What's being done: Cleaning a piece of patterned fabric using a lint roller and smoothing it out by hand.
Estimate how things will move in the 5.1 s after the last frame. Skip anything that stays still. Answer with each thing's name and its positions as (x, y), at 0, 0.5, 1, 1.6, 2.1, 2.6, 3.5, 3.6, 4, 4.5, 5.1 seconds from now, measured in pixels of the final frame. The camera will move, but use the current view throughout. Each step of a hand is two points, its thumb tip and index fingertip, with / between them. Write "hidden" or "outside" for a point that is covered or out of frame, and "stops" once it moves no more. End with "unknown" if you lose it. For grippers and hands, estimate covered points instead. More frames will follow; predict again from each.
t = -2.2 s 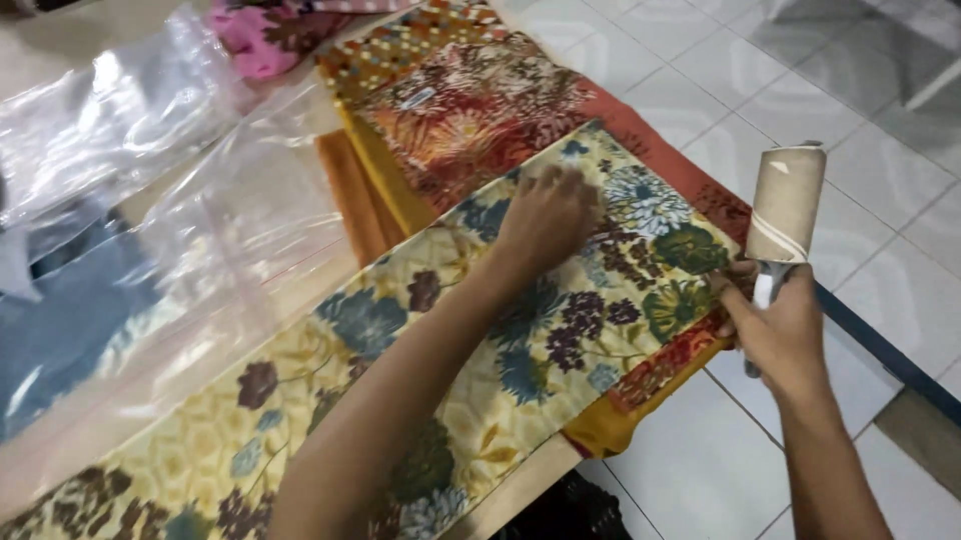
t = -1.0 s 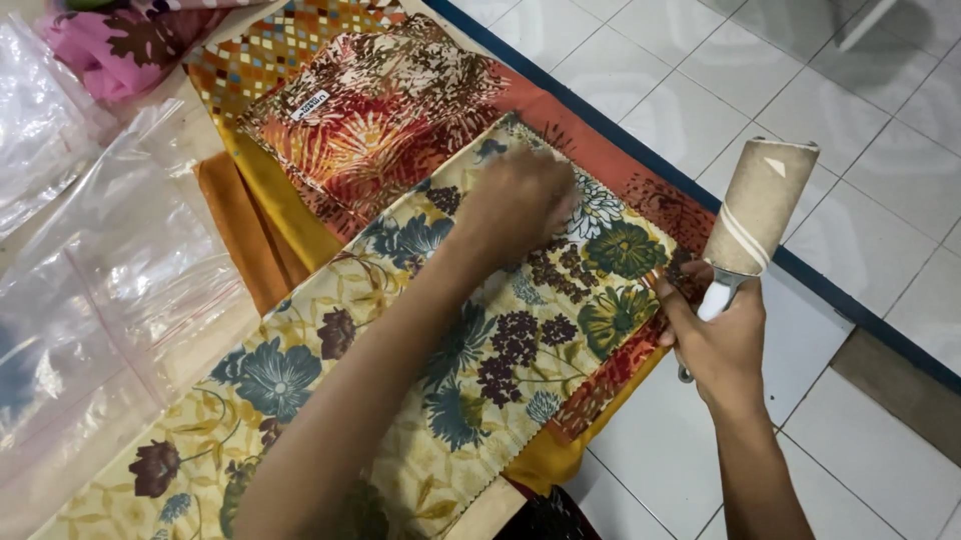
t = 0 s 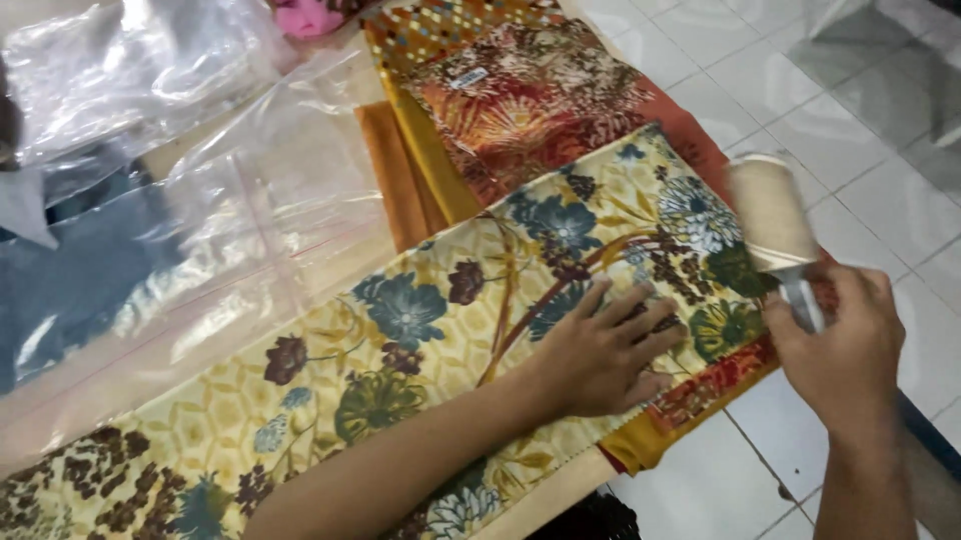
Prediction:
lint roller with cardboard-colored roll: (781, 243) (476, 162) stops
left hand: (668, 375)/(677, 327) (665, 388)/(674, 326) (659, 371)/(670, 316) (647, 367)/(669, 319) (650, 364)/(670, 317) (584, 265)/(582, 226) (578, 270)/(571, 216) stops
right hand: (785, 306)/(814, 275) (522, 169)/(504, 151) (586, 236)/(579, 199) (612, 203)/(601, 180) (623, 158)/(649, 121) (611, 320)/(615, 269) (612, 272)/(619, 230) (643, 262)/(661, 218) (702, 245)/(732, 208) (640, 224)/(655, 175) (661, 203)/(702, 171)

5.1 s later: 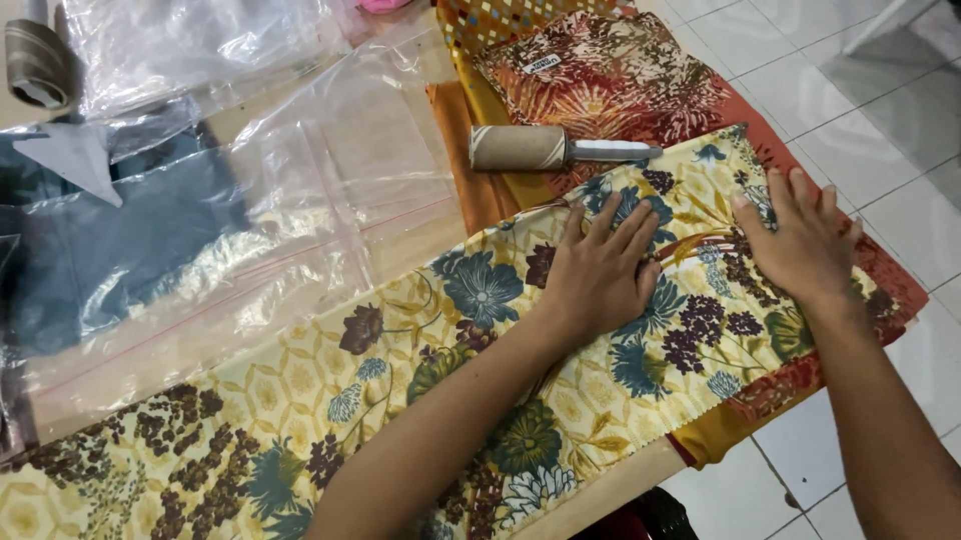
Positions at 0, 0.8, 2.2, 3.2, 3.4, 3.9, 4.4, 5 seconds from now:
left hand: (657, 264)/(648, 211) (578, 483)/(595, 405) (529, 339)/(521, 280) (517, 337)/(458, 256) (515, 335)/(458, 256) (515, 338)/(457, 258) (501, 331)/(452, 261) (237, 427)/(188, 360)
right hand: (741, 201)/(777, 172) (748, 202)/(782, 172) (533, 321)/(512, 270) (595, 252)/(603, 206) (594, 253)/(603, 207) (519, 333)/(511, 277) (587, 370)/(595, 299) (587, 364)/(599, 294)

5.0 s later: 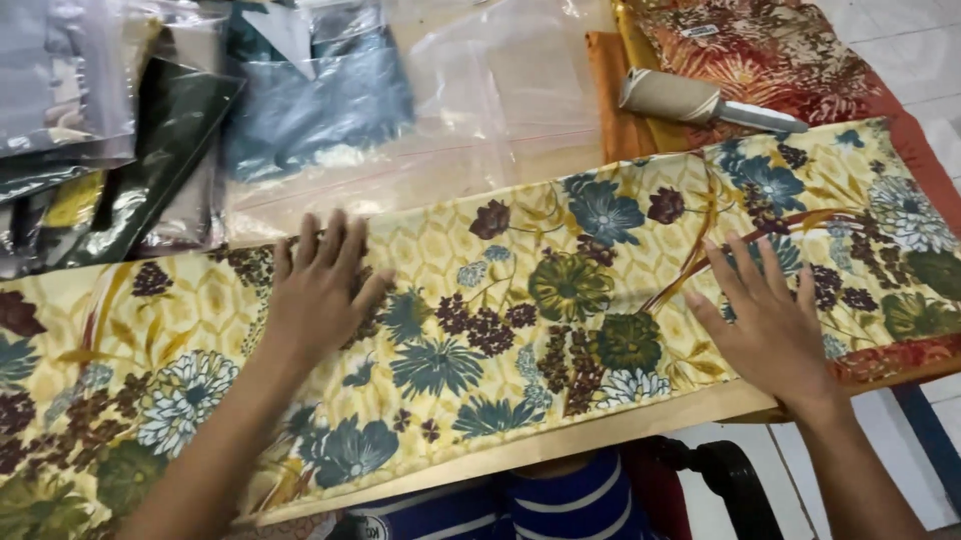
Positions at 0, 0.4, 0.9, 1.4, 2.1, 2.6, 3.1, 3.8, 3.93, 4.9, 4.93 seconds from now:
left hand: (386, 276)/(356, 217) (484, 346)/(480, 279) (186, 324)/(121, 285) outside (364, 454)/(335, 387) (354, 459)/(330, 388) (110, 484)/outside (260, 422)/(194, 362) (260, 420)/(198, 358) (411, 445)/(391, 370) (410, 444)/(391, 370)
right hand: (693, 301)/(714, 246) (556, 374)/(550, 306) (531, 405)/(519, 337) (543, 401)/(528, 335) (464, 459)/(432, 397) (470, 359)/(475, 279) (427, 432)/(401, 366) (428, 431)/(397, 367) (430, 425)/(412, 347) (377, 315)/(350, 274) (376, 302)/(353, 258)

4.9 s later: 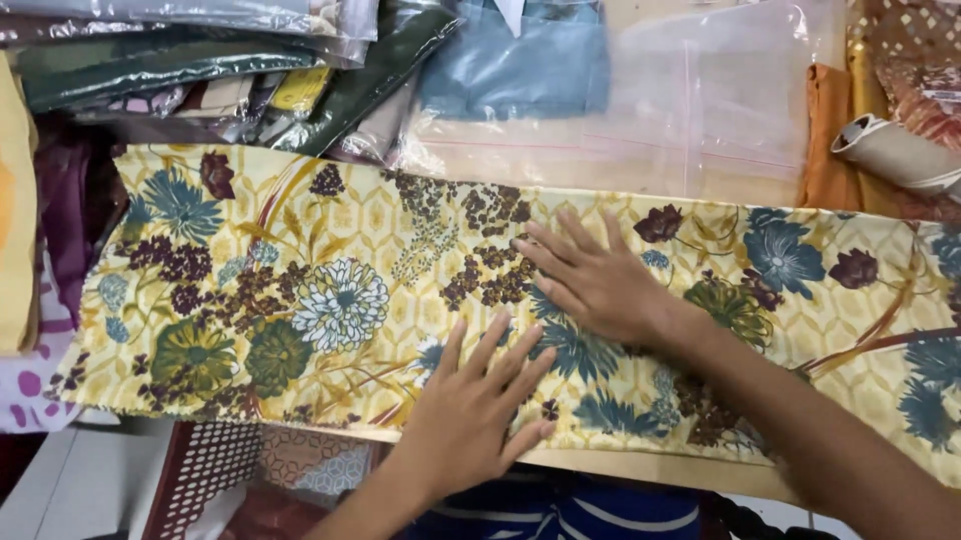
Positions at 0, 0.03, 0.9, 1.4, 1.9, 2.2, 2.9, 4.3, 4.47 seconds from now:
lint roller with cardboard-colored roll: (923, 165) (923, 165) (923, 165) (923, 165) (923, 165) (923, 165) (923, 165) outside outside
yellow floral fabric: (578, 322) (578, 322) (578, 322) (578, 322) (578, 322) (578, 322) (578, 322) (649, 356) (651, 350)
left hand: (552, 423)/(549, 344) (552, 421)/(548, 344) (511, 263)/(505, 205) (513, 266)/(509, 208) (572, 338)/(580, 251) (588, 385)/(595, 296) (589, 406)/(596, 294) outside outside
right hand: (541, 286)/(523, 237) (543, 273)/(529, 223) (564, 409)/(545, 346) (591, 474)/(573, 402) (736, 371)/(747, 310) (798, 356)/(818, 308) (785, 384)/(776, 320) outside outside

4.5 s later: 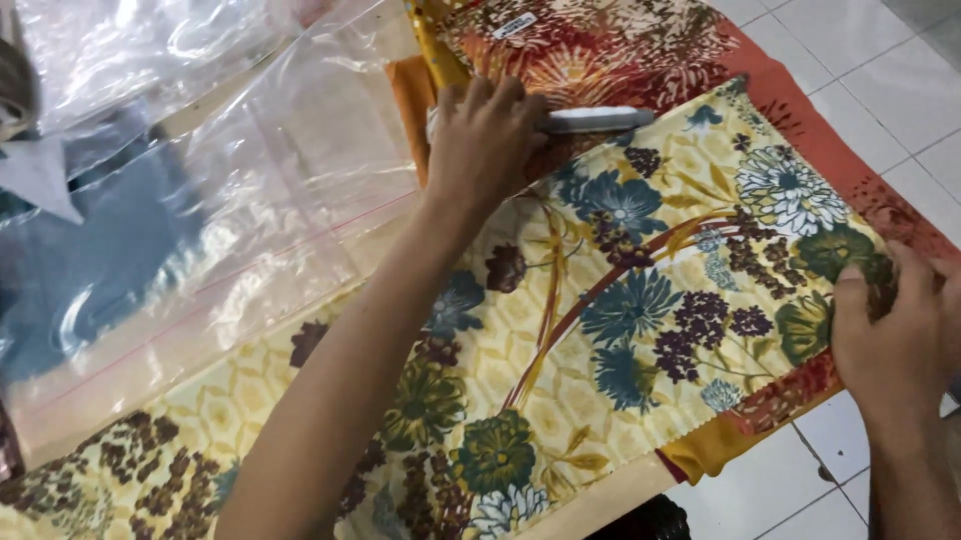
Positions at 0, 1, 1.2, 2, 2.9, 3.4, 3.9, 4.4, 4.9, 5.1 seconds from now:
lint roller with cardboard-colored roll: (538, 120) (482, 147) stops
yellow floral fabric: (435, 397) (473, 377) (481, 369) (483, 358) (443, 392) (404, 414) (392, 422) (349, 421) (325, 433) (326, 434)
left hand: (544, 131)/(533, 97) (697, 104)/(709, 63) (710, 91)/(721, 64) (696, 72)/(710, 46) (567, 76)/(552, 63) (442, 138)/(442, 125) (339, 223)/(315, 200) (275, 308)/(266, 291) (265, 346)/(260, 332) (262, 352)/(264, 336)
right hand: (859, 274)/(896, 247) (862, 261)/(914, 258) (862, 265)/(907, 267) (945, 274)/outside outside (818, 533)/(814, 535) outside/(689, 521) outside outside outside

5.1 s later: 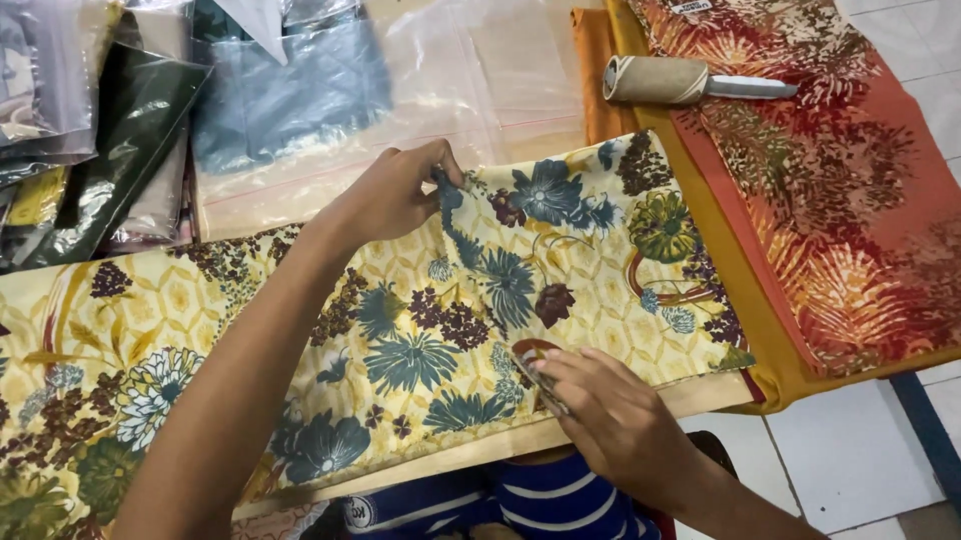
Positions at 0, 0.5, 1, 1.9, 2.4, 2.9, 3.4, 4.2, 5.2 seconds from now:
left hand: (444, 199)/(456, 183) (462, 205)/(451, 195) (521, 277)/(511, 247) (615, 201)/(626, 164) (601, 172)/(604, 148) (648, 139)/(644, 130) (649, 119)/(649, 107) (695, 336)/(708, 280) (645, 215)/(621, 167)
right hand: (556, 413)/(550, 391) (533, 430)/(520, 396) (626, 357)/(609, 340) (645, 188)/(644, 146) (632, 167)/(667, 131) (640, 171)/(658, 138) (651, 176)/(667, 160) (730, 111)/(759, 40) (700, 96)/(708, 74)

